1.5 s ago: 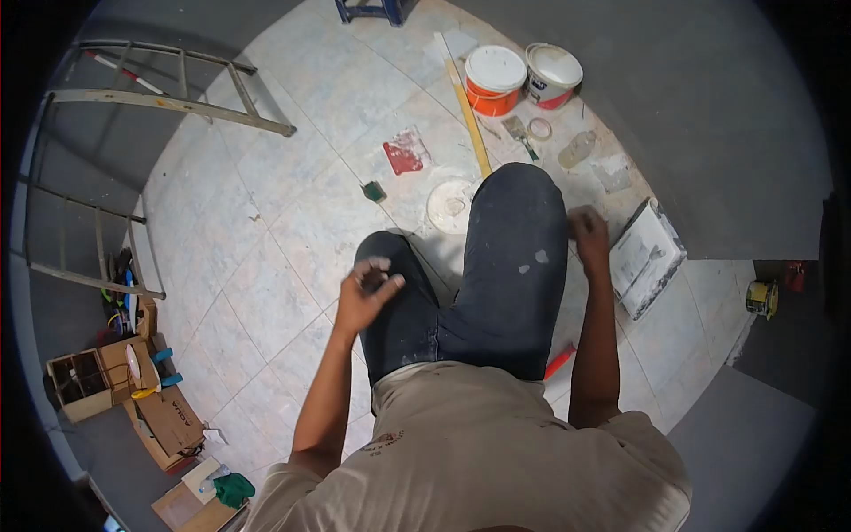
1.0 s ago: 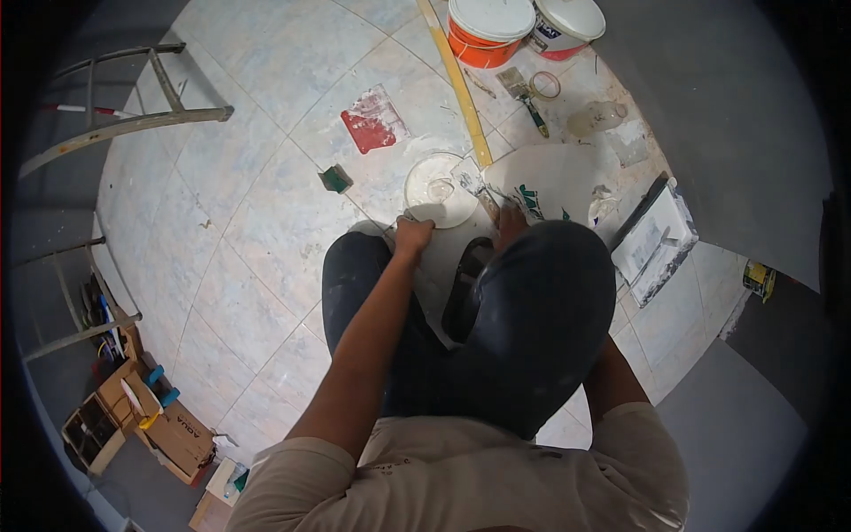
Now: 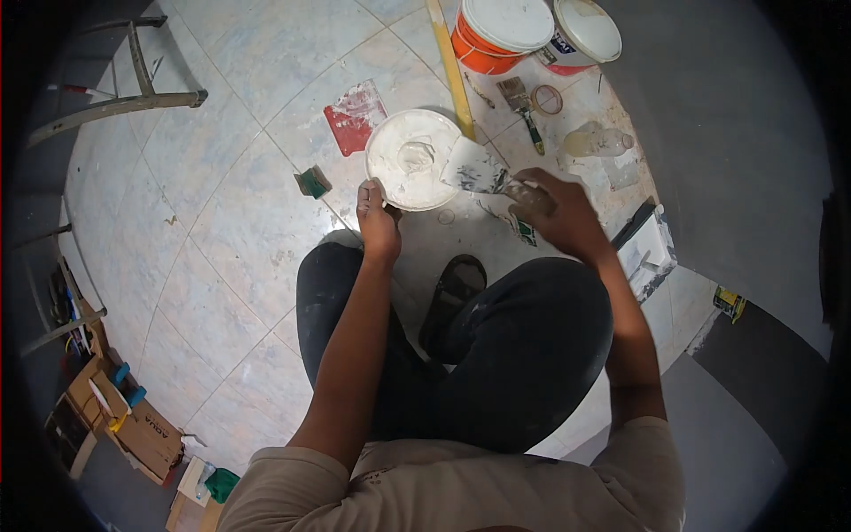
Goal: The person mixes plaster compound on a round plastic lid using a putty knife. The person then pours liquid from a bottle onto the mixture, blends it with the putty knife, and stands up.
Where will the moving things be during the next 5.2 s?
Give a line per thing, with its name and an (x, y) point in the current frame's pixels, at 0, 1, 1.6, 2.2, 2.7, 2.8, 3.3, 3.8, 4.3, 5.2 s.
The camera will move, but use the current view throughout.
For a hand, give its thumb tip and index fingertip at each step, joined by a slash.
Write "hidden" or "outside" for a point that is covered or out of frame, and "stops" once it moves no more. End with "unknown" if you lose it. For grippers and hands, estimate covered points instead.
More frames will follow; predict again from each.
round white plastic lid with plaster: (415, 160) (415, 464) (467, 482) (393, 464) (482, 506) (497, 524) (500, 516) (307, 522) outside (384, 455)
putty knife with wooden handle: (499, 180) (652, 468) hidden outside hidden hidden hidden outside hidden (657, 364)
left hand: (373, 182)/(384, 178) (202, 421)/(242, 327) (267, 465)/(304, 374) (203, 407)/(226, 363) (261, 493)/(268, 398) (280, 524)/(290, 430) outside/(342, 423) (129, 413)/(160, 351) (137, 434)/(164, 359) (223, 409)/(246, 354)
right hand: (520, 211)/(523, 177) (681, 519)/(713, 484) unknown

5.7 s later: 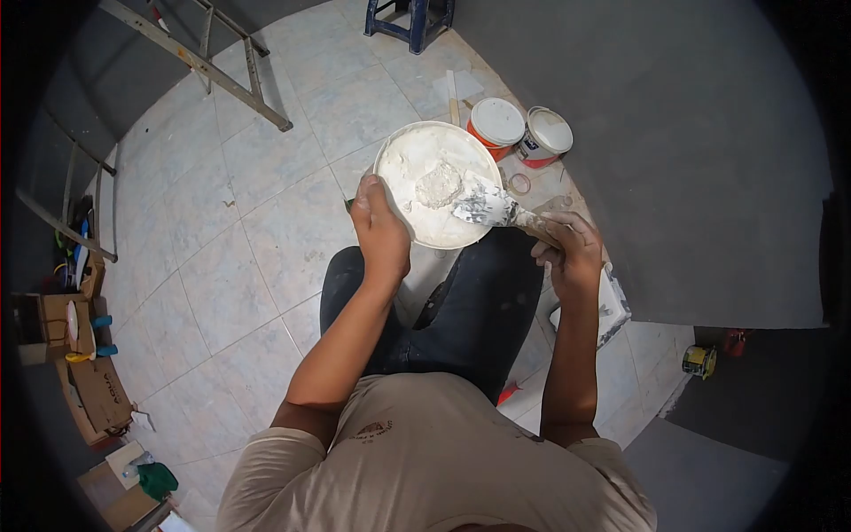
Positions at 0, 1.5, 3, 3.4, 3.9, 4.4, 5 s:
round white plastic lid with plaster: (437, 185) (437, 167) (463, 187) (458, 174) (446, 174) (441, 174) (464, 191)
putty knife with wooden handle: (513, 214) (567, 190) (536, 192) (470, 207) (537, 196) (529, 207) (526, 209)
left hand: (369, 178)/(391, 172) (366, 158)/(388, 159) (408, 184)/(408, 164) (397, 175)/(412, 168) (381, 167)/(402, 176) (376, 171)/(399, 177) (409, 183)/(422, 166)
right hand: (555, 223)/(545, 219) (606, 225)/(605, 197) (574, 221)/(572, 192) (504, 269)/(481, 237) (578, 239)/(579, 207) (579, 223)/(566, 214) (568, 228)/(556, 221)

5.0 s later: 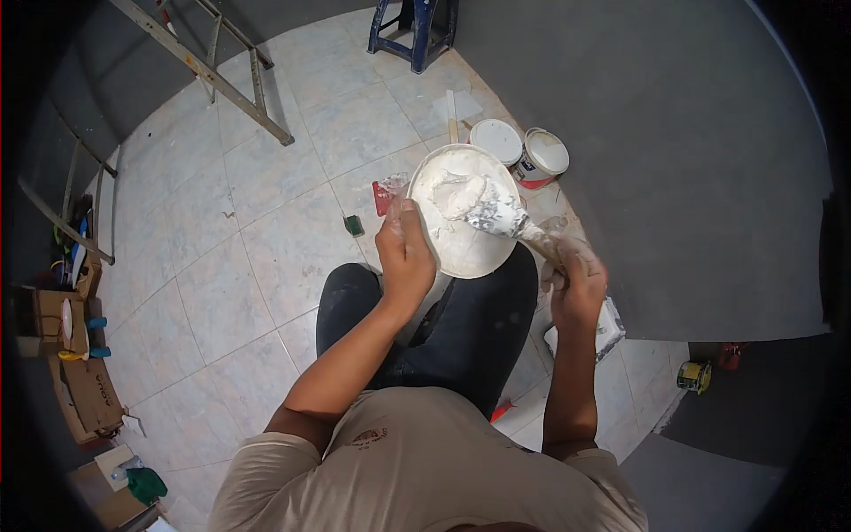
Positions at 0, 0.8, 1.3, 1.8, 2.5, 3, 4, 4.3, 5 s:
round white plastic lid with plaster: (464, 210) (465, 196) (456, 206) (466, 237) (480, 230) (490, 274) (461, 169) (447, 159) (430, 169)
putty knife with wooden handle: (523, 229) (515, 240) (554, 235) (549, 219) (558, 190) (545, 201) (543, 196) (508, 217) (543, 196)
left hand: (411, 202)/(424, 185) (403, 181)/(423, 184) (394, 201)/(400, 188) (409, 211)/(417, 189) (427, 170)/(438, 170) (453, 213)/(470, 193) (387, 144)/(416, 146) (363, 141)/(394, 143) (357, 158)/(380, 157)
right hand: (563, 247)/(552, 240) (541, 295)/(532, 268) (596, 248)/(587, 238) (594, 223)/(583, 216) (599, 177)/(588, 177) (578, 176)/(563, 175) (576, 258)/(567, 229) (549, 266)/(532, 249) (580, 233)/(582, 211)

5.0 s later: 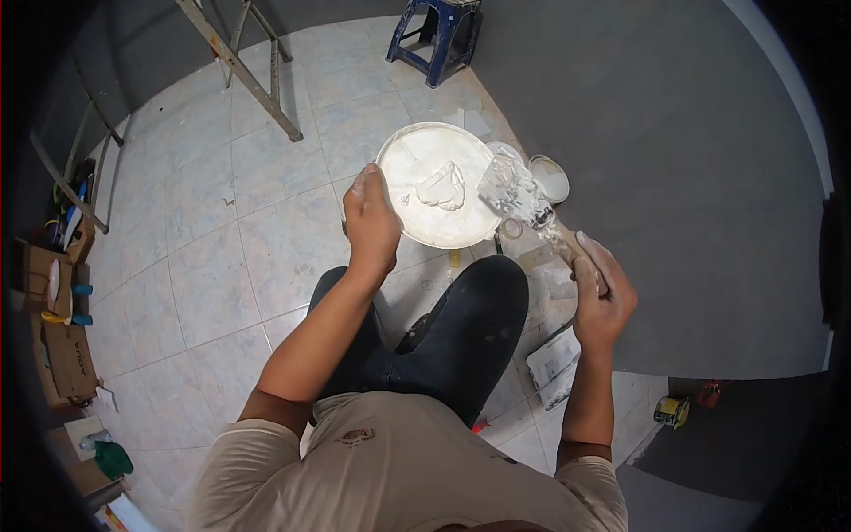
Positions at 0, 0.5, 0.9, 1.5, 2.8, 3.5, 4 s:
round white plastic lid with plaster: (440, 185) (455, 205) (462, 209) (465, 206) (460, 215) (458, 204) (466, 209)
putty knife with wooden handle: (545, 223) (494, 251) (512, 241) (497, 249) (505, 242) (529, 231) (513, 244)
left hand: (371, 165)/(393, 167) (398, 192)/(419, 197) (402, 191)/(422, 196) (404, 191)/(423, 204) (394, 197)/(414, 201) (393, 190)/(418, 187) (414, 191)/(431, 190)
right hand: (576, 262)/(580, 241) (513, 270)/(503, 263) (540, 272)/(547, 246) (518, 295)/(507, 262) (526, 275)/(524, 245) (544, 266)/(550, 244) (530, 266)/(524, 253)

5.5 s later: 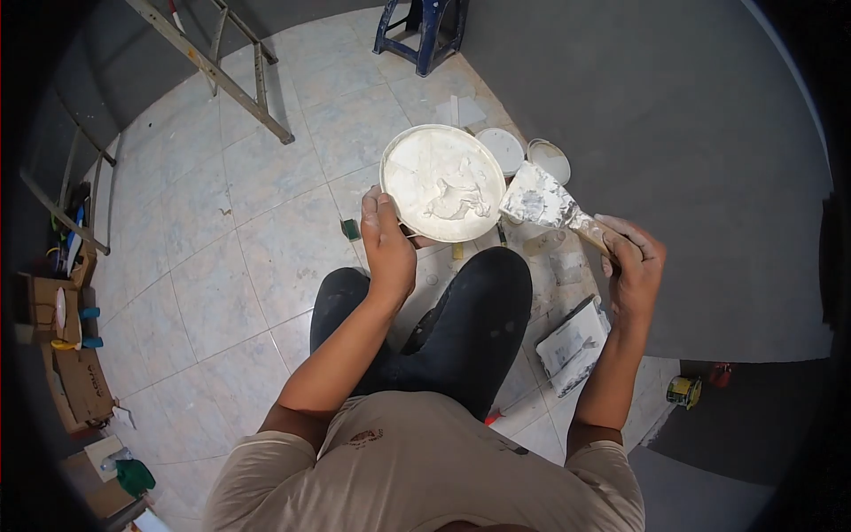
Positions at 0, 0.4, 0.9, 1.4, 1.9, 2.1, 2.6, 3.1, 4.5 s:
round white plastic lid with plaster: (443, 184) (448, 183) (471, 191) (484, 207) (480, 188) (469, 175) (476, 182) (477, 195) (457, 187)
putty knife with wooden handle: (572, 218) (531, 226) (528, 224) (566, 218) (528, 233) (506, 250) (504, 228) (524, 219) (547, 223)
left hand: (385, 196)/(396, 180) (390, 193)/(406, 180) (419, 204)/(428, 189) (417, 207)/(434, 194) (421, 198)/(434, 181) (416, 189)/(424, 173) (412, 188)/(424, 172) (406, 175)/(424, 168) (391, 168)/(413, 167)
right hand: (611, 233)/(602, 218) (572, 238)/(558, 231) (551, 254)/(548, 241) (603, 262)/(606, 233) (558, 289)/(552, 258) (544, 306)/(519, 277) (529, 289)/(521, 256) (561, 273)/(544, 242) (583, 273)/(570, 244)

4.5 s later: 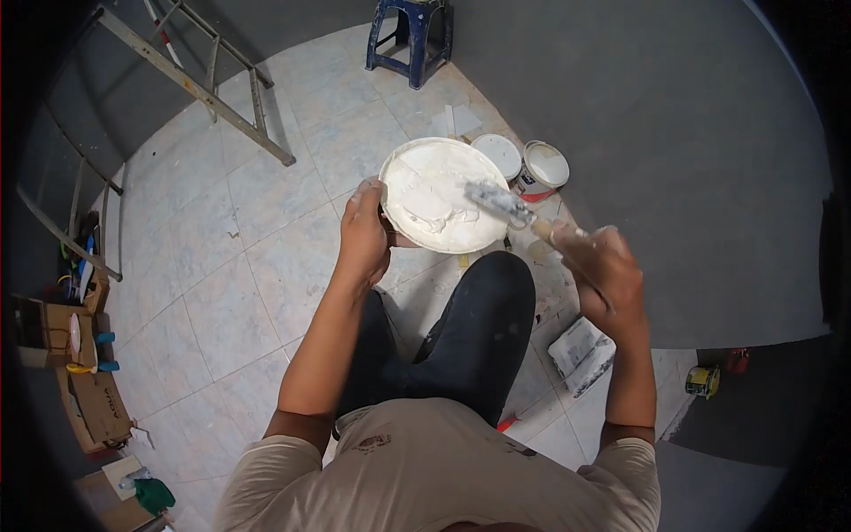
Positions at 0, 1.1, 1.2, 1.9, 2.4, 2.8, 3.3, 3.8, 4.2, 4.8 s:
round white plastic lid with plaster: (444, 196) (444, 184) (454, 187) (450, 208) (460, 221) (430, 192) (454, 215) (431, 207) (438, 203) (438, 210)
putty knife with wooden handle: (532, 222) (481, 227) (479, 228) (527, 206) (505, 190) (503, 220) (506, 200) (525, 208) (488, 207) (471, 221)
left hand: (379, 183)/(401, 180) (438, 235)/(426, 212) (455, 244)/(434, 222) (431, 259)/(420, 237) (443, 253)/(434, 235) (412, 242)/(403, 224) (449, 265)/(438, 242) (380, 233)/(384, 217) (402, 231)/(405, 206) (383, 220)/(397, 199)
right hand: (574, 268)/(556, 241) (490, 276)/(489, 249) (479, 270)/(480, 248) (550, 200)/(554, 201) (528, 179)/(538, 186) (536, 216)/(535, 220) (534, 185)/(537, 199) (568, 192)/(561, 201) (491, 232)/(493, 205) (505, 255)/(511, 222)

